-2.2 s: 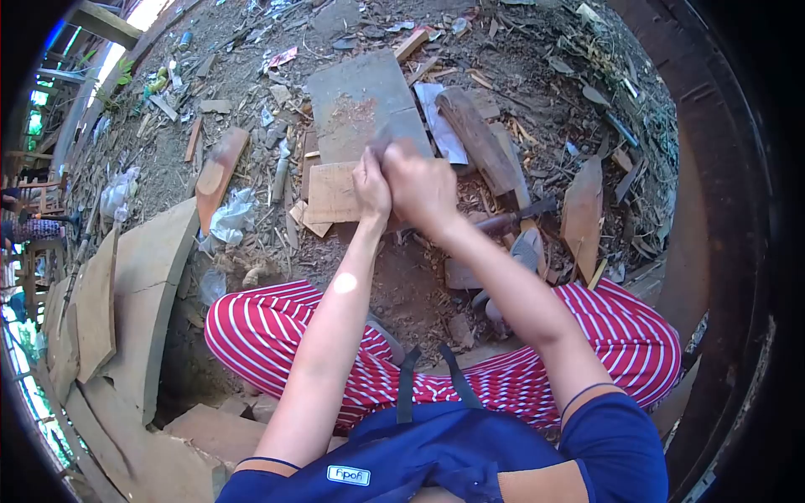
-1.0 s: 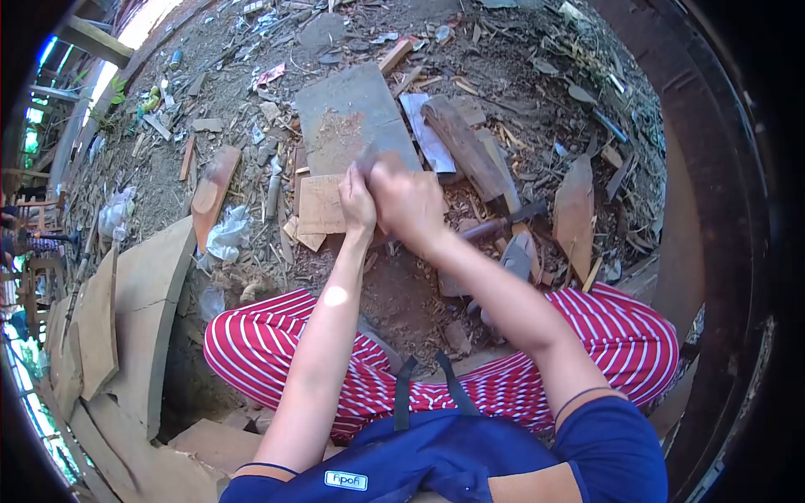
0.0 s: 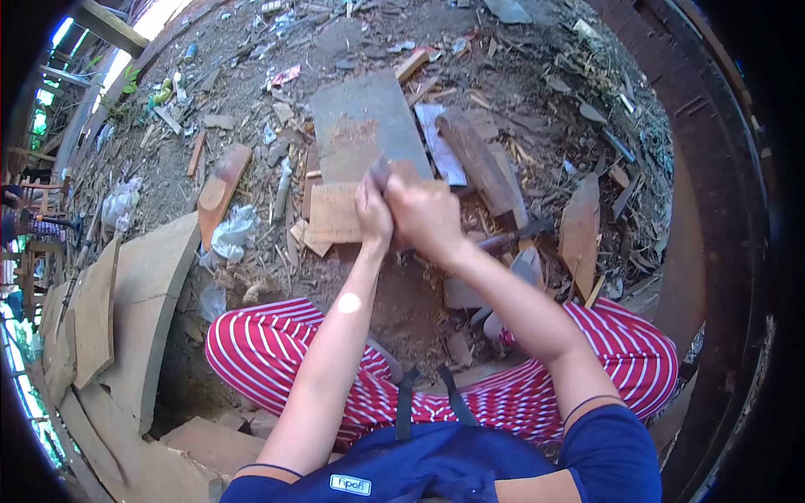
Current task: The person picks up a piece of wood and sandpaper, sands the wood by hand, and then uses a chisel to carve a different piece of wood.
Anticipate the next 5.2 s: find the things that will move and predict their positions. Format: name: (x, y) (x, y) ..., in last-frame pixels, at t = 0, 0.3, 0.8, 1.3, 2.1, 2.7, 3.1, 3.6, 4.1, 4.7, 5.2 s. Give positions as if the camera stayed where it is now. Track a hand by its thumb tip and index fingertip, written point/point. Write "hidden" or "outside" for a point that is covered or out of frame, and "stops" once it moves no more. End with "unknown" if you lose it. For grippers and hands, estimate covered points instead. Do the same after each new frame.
shaped wooden block: (394, 196) (399, 194) (393, 199) (403, 198) (396, 200) (397, 203) (400, 195) (401, 200) (389, 218) (379, 214) (383, 202)
dark folded sandpaper: (380, 172) (383, 177) (398, 149) (444, 156) (399, 145) (386, 170) (409, 141) (446, 172) (421, 163) (412, 168) (418, 181)
left hand: (364, 176)/(383, 167) (367, 174)/(391, 167) (365, 172)/(384, 160) (368, 175)/(390, 168) (365, 176)/(384, 167) (364, 179)/(387, 169) (367, 169)/(389, 162) (421, 224)/(397, 182) (381, 204)/(370, 192) (357, 188)/(361, 192) (392, 189)/(368, 169)
right hand: (393, 191)/(400, 188) (399, 203)/(405, 198) (402, 164)/(405, 163) (439, 178)/(446, 179) (409, 164)/(414, 164) (403, 192)/(406, 188) (414, 159)/(420, 157) (443, 179)/(446, 177) (417, 175)/(426, 174) (411, 181)/(424, 183) (419, 192)/(429, 191)

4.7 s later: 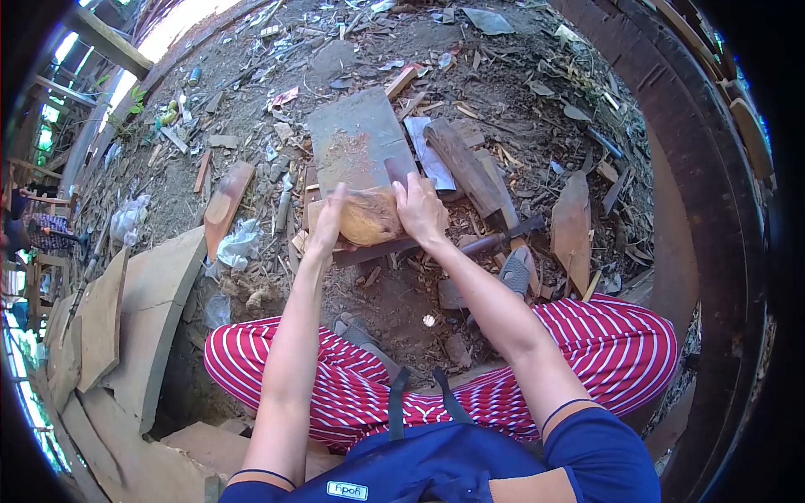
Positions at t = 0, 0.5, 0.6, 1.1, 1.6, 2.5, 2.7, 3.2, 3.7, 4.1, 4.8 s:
shaped wooden block: (370, 216) (372, 204) (371, 204) (367, 192) (365, 190) (372, 205) (370, 209) (371, 197) (360, 205) (370, 196) (395, 197)
dark folded sandpaper: (398, 172) (404, 184) (415, 170) (365, 206) (350, 182) (400, 183) (397, 160) (378, 163) (349, 169) (383, 154) (389, 155)
left hand: (348, 191)/(353, 198) (378, 190)/(359, 176) (383, 201)/(354, 180) (336, 186)/(357, 177) (335, 188)/(359, 182) (393, 202)/(361, 172) (366, 185)/(359, 167) (381, 226)/(347, 179) (372, 229)/(344, 190) (374, 224)/(344, 184) (408, 231)/(376, 178)
right hand: (397, 184)/(410, 186) (405, 193)/(415, 193) (415, 181)/(424, 184) (376, 219)/(381, 218) (362, 203)/(367, 201) (401, 185)/(404, 188) (397, 174)/(408, 176) (382, 175)/(388, 169) (368, 183)/(370, 180) (388, 163)/(396, 157) (390, 163)/(396, 163)

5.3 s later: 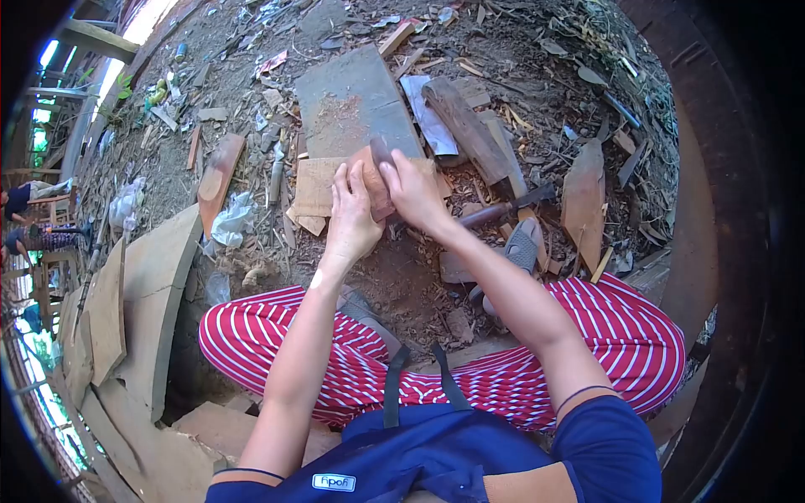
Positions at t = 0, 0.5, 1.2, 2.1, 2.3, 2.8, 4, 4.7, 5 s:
shaped wooden block: (371, 182) (372, 183) (352, 172) (346, 188) (345, 189) (352, 183) (348, 178) (365, 185) (355, 189)
dark folded sandpaper: (381, 153) (380, 150) (397, 139) (339, 133) (338, 134) (383, 167) (357, 116) (382, 123) (383, 126)
left hand: (381, 214)/(357, 161) (374, 211)/(349, 154) (331, 161)/(318, 158) (369, 205)/(315, 170) (367, 202)/(320, 174) (368, 204)/(317, 181) (369, 205)/(319, 184) (332, 178)/(362, 175) (319, 178)/(331, 169)
right hand: (384, 164)/(391, 165) (382, 160)/(390, 157) (386, 153)/(392, 153) (348, 152)/(358, 145) (346, 151)/(357, 148) (387, 175)/(397, 174) (360, 128)/(365, 119) (375, 132)/(386, 135) (374, 138)/(390, 141)

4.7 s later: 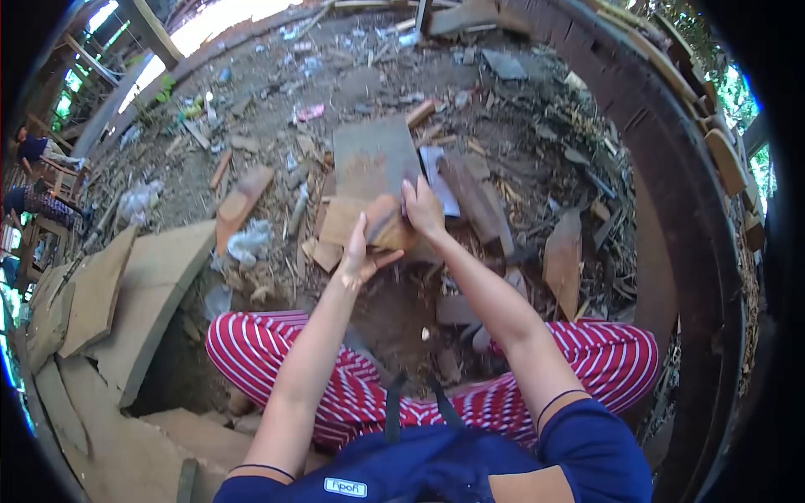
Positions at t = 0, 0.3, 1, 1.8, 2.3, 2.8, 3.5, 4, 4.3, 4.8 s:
shaped wooden block: (389, 224) (382, 224) (379, 208) (376, 226) stops
dark folded sandpaper: (410, 176) (413, 177) (399, 203) (399, 212) stops
left hand: (365, 212)/(386, 217) (354, 210)/(362, 207) (380, 193)/(367, 188) (362, 204)/(363, 203) (360, 203)/(368, 203) (359, 204)/(366, 203) (358, 206)/(364, 202) (358, 206)/(364, 204) (357, 205)/(363, 203) (386, 210)/(351, 203)
right hand: (405, 181)/(411, 187) (407, 184)/(415, 191) (402, 210)/(403, 211) (399, 219)/(398, 227) (396, 221)/(397, 224) (396, 237)/(399, 243) (398, 226)/(399, 229) stops

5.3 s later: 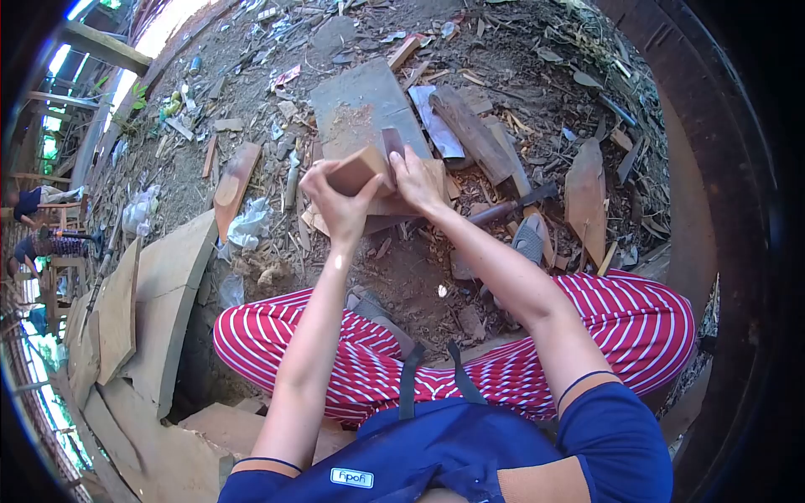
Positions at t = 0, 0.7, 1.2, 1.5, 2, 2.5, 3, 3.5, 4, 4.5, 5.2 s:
shaped wooden block: (358, 174) (355, 200) (366, 196) (361, 196) (366, 196) (355, 198) (342, 204) (362, 192) (354, 201) (355, 201) (370, 194)
dark folded sandpaper: (392, 143) (358, 160) (380, 155) (368, 157) (380, 157) (367, 162) (338, 170) (380, 153) (359, 162) (365, 172) (374, 150)
left hand: (380, 177)/(331, 158) (367, 223)/(342, 176) (366, 223)/(344, 177) (367, 221)/(343, 177) (371, 223)/(341, 180) (366, 223)/(337, 183) (364, 221)/(334, 180) (363, 221)/(335, 177) (366, 227)/(337, 187) (366, 225)/(335, 183) (370, 224)/(345, 178)
right hand: (393, 150)/(394, 151) (365, 172)/(368, 174) (380, 172)/(382, 171) (376, 169)/(376, 169) (383, 171)/(385, 169) (376, 178)/(377, 172) (356, 190)/(347, 168) (382, 166)/(384, 165) (375, 179)/(371, 173) (381, 177)/(382, 173) (381, 162)/(380, 163)

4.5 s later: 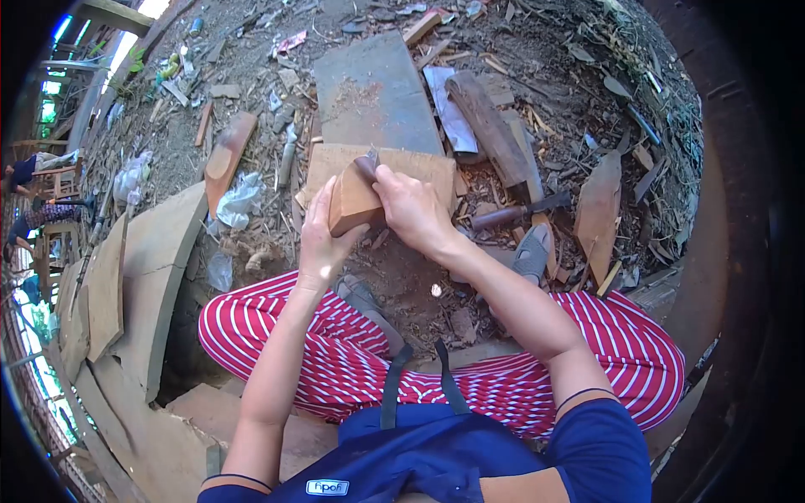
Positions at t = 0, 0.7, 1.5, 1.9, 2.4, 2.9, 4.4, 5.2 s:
shaped wooden block: (353, 199) (371, 194) (365, 196) (357, 190) (368, 190) (360, 214) (371, 190) (357, 181)
dark folded sandpaper: (367, 166) (379, 140) (379, 152) (376, 151) (390, 156) (385, 164) (396, 140) (353, 154)
left hand: (364, 226)/(332, 177) (369, 225)/(343, 174) (370, 229)/(340, 177) (364, 219)/(332, 172) (365, 222)/(338, 171) (336, 195)/(360, 195) (369, 202)/(342, 171) (372, 204)/(333, 144)
right hand: (385, 175)/(387, 168) (386, 156)/(386, 155) (386, 169)/(383, 161) (382, 166)/(376, 151) (392, 164)/(390, 157) (396, 181)/(399, 175) (386, 162)/(394, 158) (369, 171)/(373, 169)

